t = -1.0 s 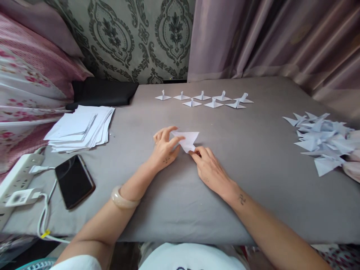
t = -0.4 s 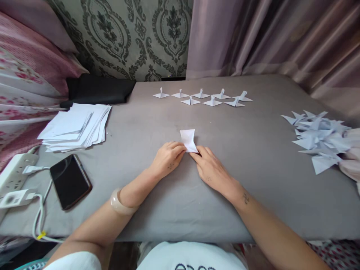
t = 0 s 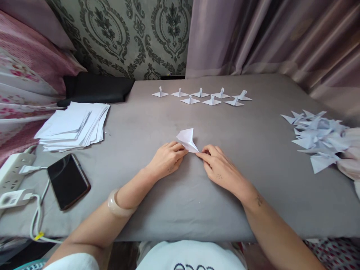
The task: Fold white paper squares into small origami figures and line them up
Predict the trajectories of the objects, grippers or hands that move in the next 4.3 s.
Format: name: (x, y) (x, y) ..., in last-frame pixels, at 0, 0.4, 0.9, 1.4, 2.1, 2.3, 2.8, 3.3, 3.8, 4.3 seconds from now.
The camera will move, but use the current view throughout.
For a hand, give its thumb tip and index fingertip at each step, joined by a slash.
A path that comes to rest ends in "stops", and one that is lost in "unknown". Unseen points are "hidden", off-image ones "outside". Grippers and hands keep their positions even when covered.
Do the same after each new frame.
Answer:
white folded origami paper: (188, 140) (189, 140) (189, 140) (188, 137) (183, 130) (182, 136) (184, 140) (182, 138) stops
left hand: (183, 154)/(189, 152) (181, 156)/(192, 152) (182, 154)/(192, 151) (180, 145)/(178, 134) (176, 140)/(179, 141) (178, 146)/(181, 147) (180, 152)/(183, 154) (185, 150)/(181, 151) (185, 144)/(181, 149) (186, 146)/(182, 148)
right hand: (207, 161)/(195, 155) (211, 161)/(199, 160) (204, 152)/(201, 150) (201, 148)/(195, 148) (201, 147)/(204, 139) (202, 148)/(197, 142) (199, 154)/(190, 150) (195, 150)/(193, 149) (194, 147)/(195, 149) (196, 152)/(186, 149)

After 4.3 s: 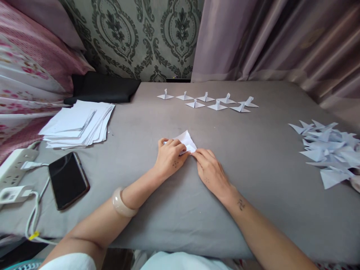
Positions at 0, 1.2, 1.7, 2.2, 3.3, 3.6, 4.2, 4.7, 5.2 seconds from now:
white folded origami paper: (186, 142) (188, 143) (189, 144) (189, 144) (190, 149) stops
left hand: (189, 151)/(184, 153) (185, 155)/(188, 156) (184, 159)/(191, 156) (193, 163)/(199, 155) (183, 158)/(187, 158) (190, 161)/(187, 161) (191, 156)/(190, 158) (179, 157)/(184, 157) (188, 157)/(185, 157)
right hand: (199, 159)/(189, 155) (201, 162)/(189, 156) (209, 164)/(197, 157) (209, 162)/(200, 158) (202, 160)/(200, 161) (202, 160)/(200, 161) (204, 158)/(202, 158) (203, 164)/(192, 162) (203, 166)/(191, 163)

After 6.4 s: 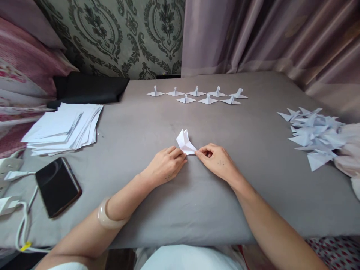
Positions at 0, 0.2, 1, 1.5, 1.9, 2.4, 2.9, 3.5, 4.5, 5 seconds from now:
white folded origami paper: (186, 143) (185, 143) (185, 142) (184, 142) (186, 143) (194, 158) (180, 144) (184, 144) (187, 141) (185, 144)
left hand: (186, 161)/(185, 159) (185, 160)/(184, 159) (187, 162)/(191, 154) (189, 160)/(189, 154) (179, 152)/(186, 146) (189, 157)/(189, 156) (171, 138)/(172, 138) (178, 146)/(177, 135) (178, 142)/(177, 137) (179, 144)/(179, 140)
right hand: (197, 152)/(198, 156) (195, 151)/(196, 153) (200, 152)/(200, 143) (196, 150)/(193, 148) (192, 153)/(192, 153) (193, 150)/(195, 153) (189, 153)/(201, 147) (193, 146)/(193, 138) (197, 145)/(195, 139) (191, 149)/(191, 141)

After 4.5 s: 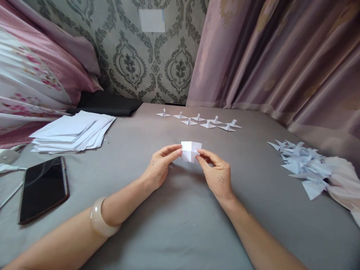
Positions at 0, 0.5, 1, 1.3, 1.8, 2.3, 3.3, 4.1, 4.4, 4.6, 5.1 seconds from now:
white folded origami paper: (191, 151) (189, 153) (190, 152) (189, 157) (190, 158) (187, 160) (189, 162) (189, 153) stops
left hand: (183, 151)/(182, 148) (184, 153)/(183, 150) (185, 156)/(183, 149) (187, 158)/(186, 153) (186, 158)/(185, 156) (186, 155)/(183, 158) (189, 161)/(188, 158) (190, 162)/(187, 159) (189, 161)/(186, 153) (188, 160)/(182, 151) (188, 158)/(185, 158)
right hand: (199, 156)/(197, 151) (193, 159)/(194, 152) (195, 157)/(197, 150) (193, 158)/(194, 152) (194, 157)/(194, 156) (194, 159)/(194, 158) (192, 161)/(199, 152) (190, 161)/(191, 157) (192, 160)/(193, 157) (192, 159)/(192, 157) (193, 161)/(195, 160)

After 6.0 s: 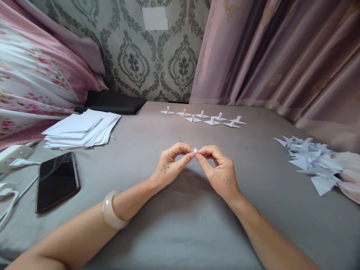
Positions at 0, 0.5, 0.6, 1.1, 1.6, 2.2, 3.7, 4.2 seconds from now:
white folded origami paper: (195, 151) (195, 151) (196, 152) (196, 153) (196, 153) (195, 155) (189, 161) (187, 166)
left hand: (195, 155)/(194, 155) (194, 157)/(194, 156) (194, 157)/(194, 156) (195, 158)/(194, 158) (195, 157)/(194, 156) (195, 158)/(194, 158) (189, 150)/(186, 143) (189, 152)/(186, 143)
right hand: (198, 156)/(199, 156) (199, 156)/(198, 158) (199, 156)/(199, 159) (197, 157)/(198, 159) (197, 156)/(197, 159) (198, 159)/(197, 161) (192, 159)/(193, 164) (190, 163)/(193, 169)

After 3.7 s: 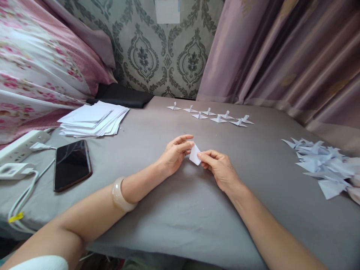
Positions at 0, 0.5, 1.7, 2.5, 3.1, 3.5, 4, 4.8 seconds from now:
white folded origami paper: (195, 154) (193, 159) (204, 155) (201, 151) (198, 149) stops
left hand: (196, 144)/(193, 137) (196, 146)/(193, 138) (205, 160)/(200, 163) (200, 154)/(199, 159) (189, 146)/(196, 146) (195, 149)/(197, 147) (196, 143)/(195, 146) (197, 143)/(194, 147)
right hand: (198, 153)/(199, 158) (197, 157)/(199, 163) (206, 145)/(201, 155) (202, 154)/(200, 153) (207, 153)/(200, 149) (205, 152)/(200, 149) (204, 145)/(201, 150) (203, 145)/(202, 149)

